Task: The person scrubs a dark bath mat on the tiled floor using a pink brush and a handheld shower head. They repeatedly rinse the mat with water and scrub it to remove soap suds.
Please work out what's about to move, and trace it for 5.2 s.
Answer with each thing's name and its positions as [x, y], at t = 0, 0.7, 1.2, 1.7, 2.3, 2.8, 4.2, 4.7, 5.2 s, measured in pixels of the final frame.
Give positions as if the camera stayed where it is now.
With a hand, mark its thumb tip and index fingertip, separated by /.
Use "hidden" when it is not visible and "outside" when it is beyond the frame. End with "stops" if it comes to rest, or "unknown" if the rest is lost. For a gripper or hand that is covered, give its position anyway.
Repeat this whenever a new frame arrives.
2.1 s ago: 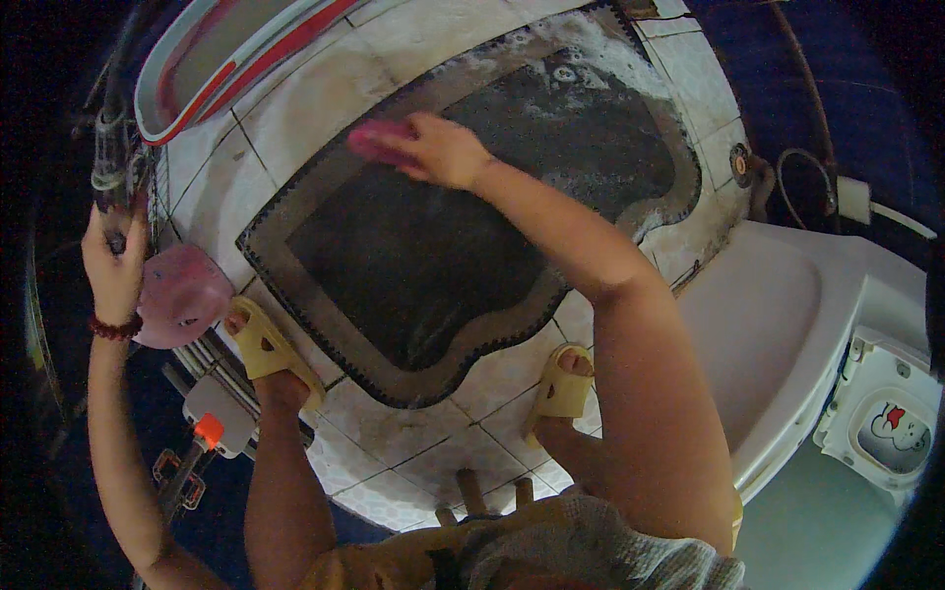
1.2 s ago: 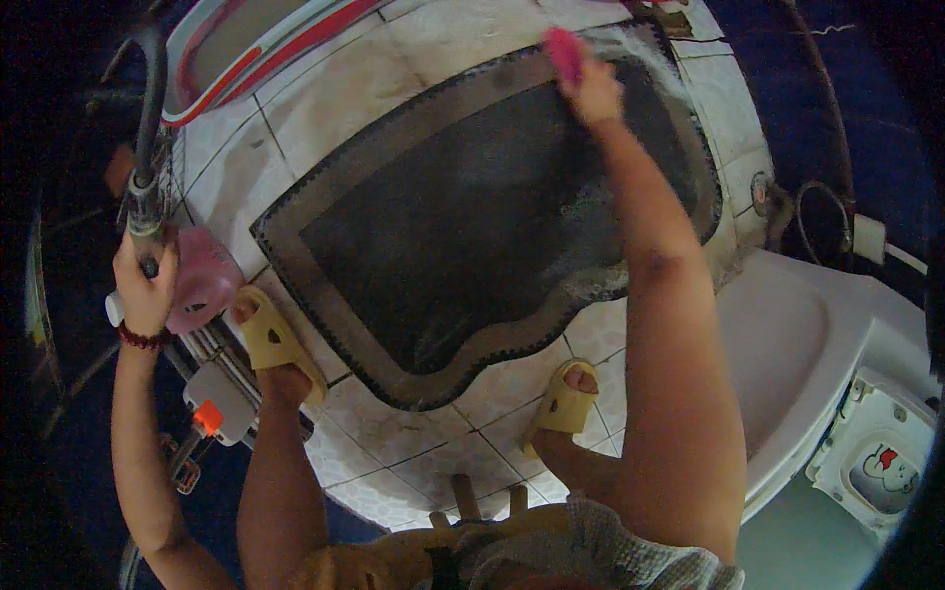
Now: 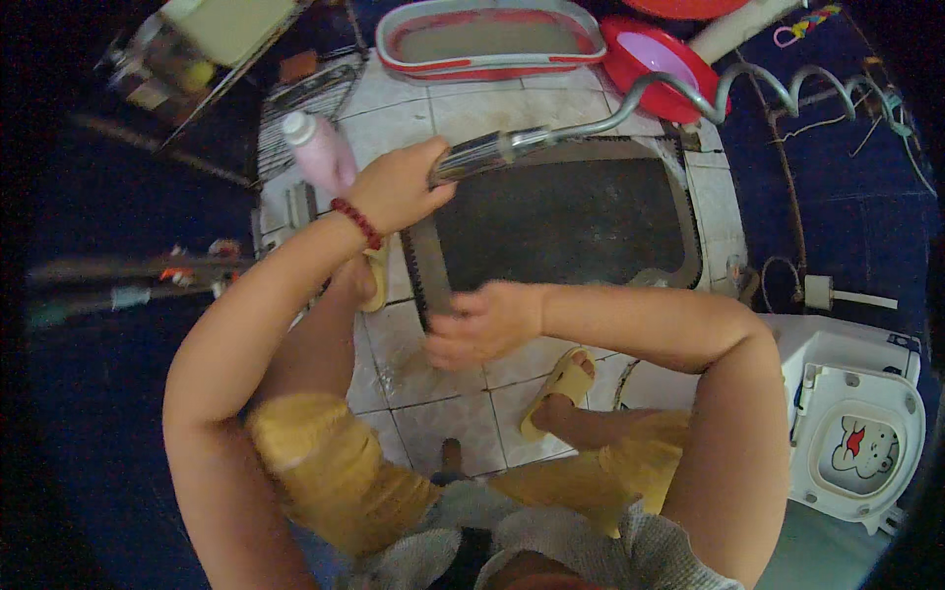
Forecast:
pink scrub brush: [699, 309] [692, 336] stops
chrome handheld shower head: [465, 159] [549, 396] [486, 414] [447, 403] [479, 410] [455, 407] [466, 378] [453, 373] [465, 362]
dark bath mat with grey border: [554, 224] [554, 224] [529, 229] [519, 215] [572, 242] [538, 227] [541, 241] [544, 245] [546, 251]
left hand: [448, 187]/[441, 156] [429, 292]/[421, 291] [434, 306]/[428, 311] [422, 291]/[421, 289] [469, 311]/[466, 310] [427, 308]/[418, 313] [439, 299]/[430, 303] [444, 305]/[434, 309] [445, 309]/[435, 316]
right hand: [455, 327]/[435, 328] [535, 430]/[563, 387] [468, 443]/[496, 411] [430, 433]/[450, 406] [458, 441]/[476, 419] [437, 433]/[454, 408] [451, 403]/[459, 377] [443, 393]/[449, 369] [451, 377]/[458, 353]

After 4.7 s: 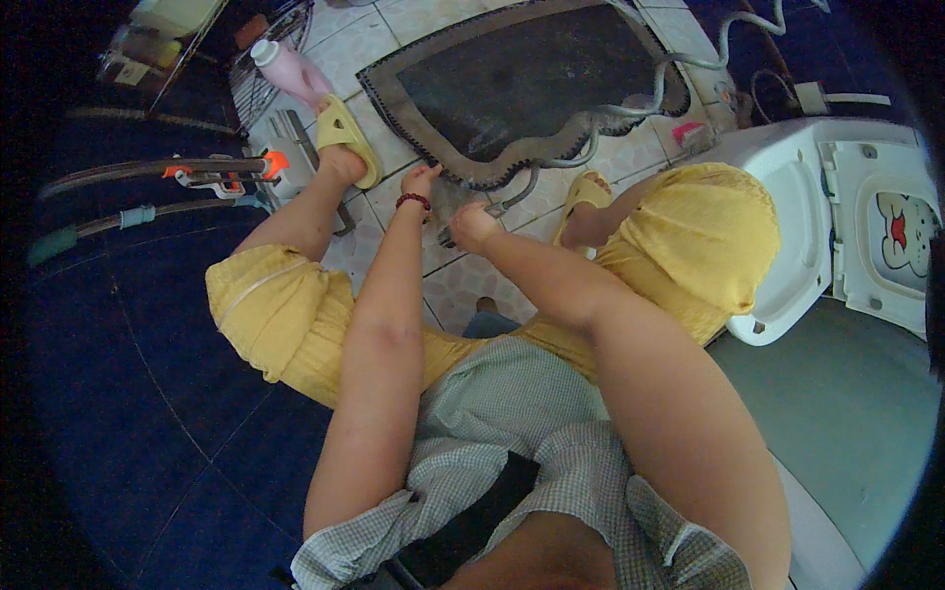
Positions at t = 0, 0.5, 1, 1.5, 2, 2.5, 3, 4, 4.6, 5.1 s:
chrome handheld shower head: [467, 226] [475, 212] [495, 213] [515, 202] [539, 190] [531, 183] [551, 166] [506, 204] [486, 225] [459, 183]
dark bath mat with grey border: [520, 86] [522, 85] [518, 88] [524, 51] [526, 35] [533, 11] [530, 5] [510, 60] [493, 67] [493, 63]
left hand: [441, 162]/[433, 173] [442, 164]/[434, 174] [436, 163]/[432, 166] [433, 168]/[432, 168] [429, 180]/[428, 186] [429, 161]/[430, 163] [425, 171]/[428, 172] [435, 198]/[427, 199] [432, 195]/[427, 194] [423, 199]/[428, 202]
right hand: [461, 249]/[462, 224] [465, 231]/[466, 206] [488, 231]/[493, 211] [506, 224]/[514, 202] [521, 201]/[536, 178] [516, 198]/[530, 185] [528, 175]/[548, 163] [491, 229]/[510, 208] [480, 250]/[488, 223] [454, 213]/[465, 178]

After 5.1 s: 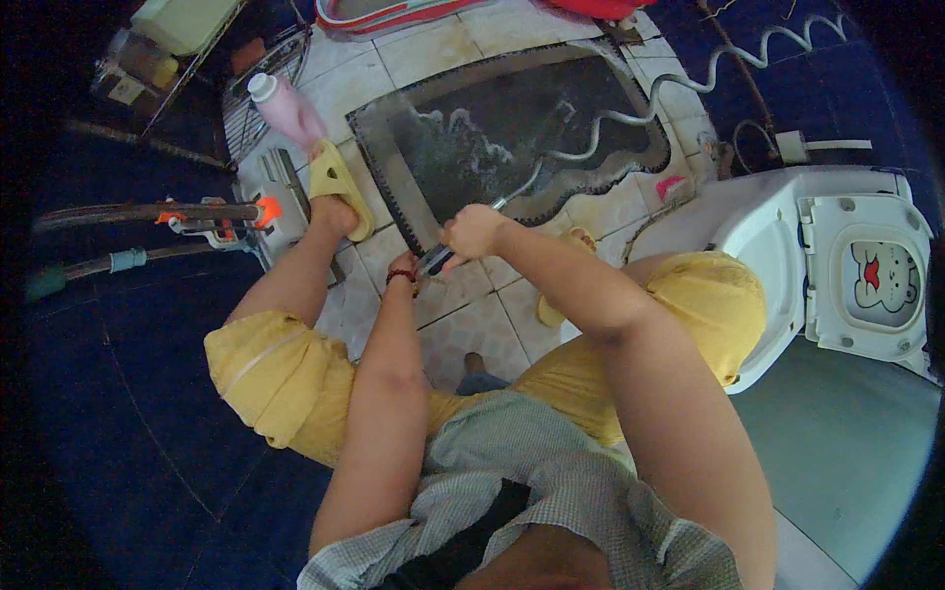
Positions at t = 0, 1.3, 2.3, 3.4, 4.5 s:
chrome handheld shower head: [453, 245] [455, 197] [562, 225] [699, 153] [567, 162]
right hand: [448, 275]/[459, 239] [437, 221]/[464, 193] [552, 253]/[571, 210] [694, 150]/[716, 171] [564, 177]/[595, 179]

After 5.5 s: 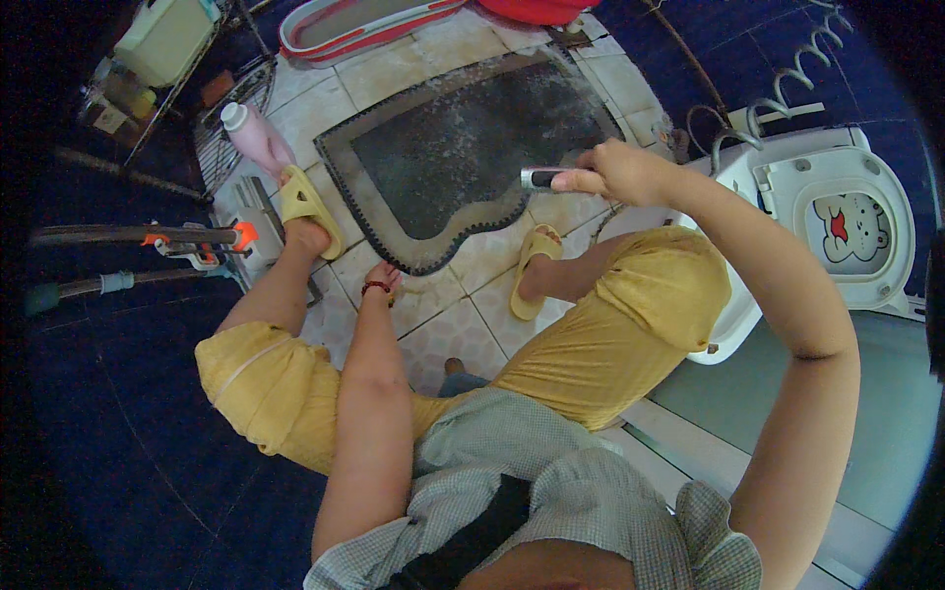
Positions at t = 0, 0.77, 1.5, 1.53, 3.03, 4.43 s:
chrome handheld shower head: [564, 178] [524, 268] [594, 174] [573, 194] [511, 334] [572, 144]
dark bath mat with grey border: [461, 152] [461, 152] [461, 152] [461, 152] [480, 139] [478, 185]
left hand: [385, 260]/[389, 261] [386, 262]/[389, 263] [397, 260]/[400, 260] [394, 259]/[397, 260] [419, 189]/[416, 188] [394, 218]/[394, 217]
right hand: [561, 178]/[597, 172] [528, 279]/[549, 228] [583, 198]/[618, 176] [571, 218]/[604, 189] [511, 371]/[535, 320] [565, 186]/[603, 153]

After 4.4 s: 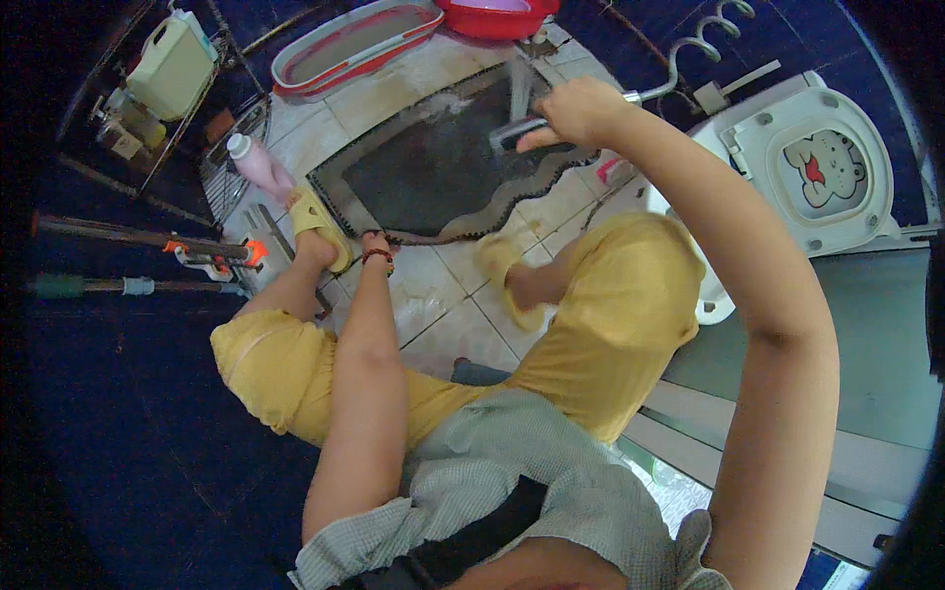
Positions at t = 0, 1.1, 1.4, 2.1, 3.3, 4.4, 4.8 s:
chrome handheld shower head: [534, 128] [507, 272] [523, 219] [539, 228] [544, 203] [585, 208] [571, 197]
dark bath mat with grey border: [447, 159] [446, 110] [449, 86] [458, 93] [450, 107] [452, 136] [454, 129]
left hand: [387, 231]/[388, 230] [473, 230]/[473, 225] [465, 217]/[463, 211] [476, 221]/[474, 209] [524, 175]/[523, 170] [550, 190]/[553, 174] [547, 190]/[550, 171]
right hand: [533, 165]/[566, 134] [507, 274]/[509, 273] [522, 235]/[523, 222] [534, 235]/[536, 232] [544, 213]/[550, 204] [580, 212]/[583, 211] [569, 202]/[571, 201]

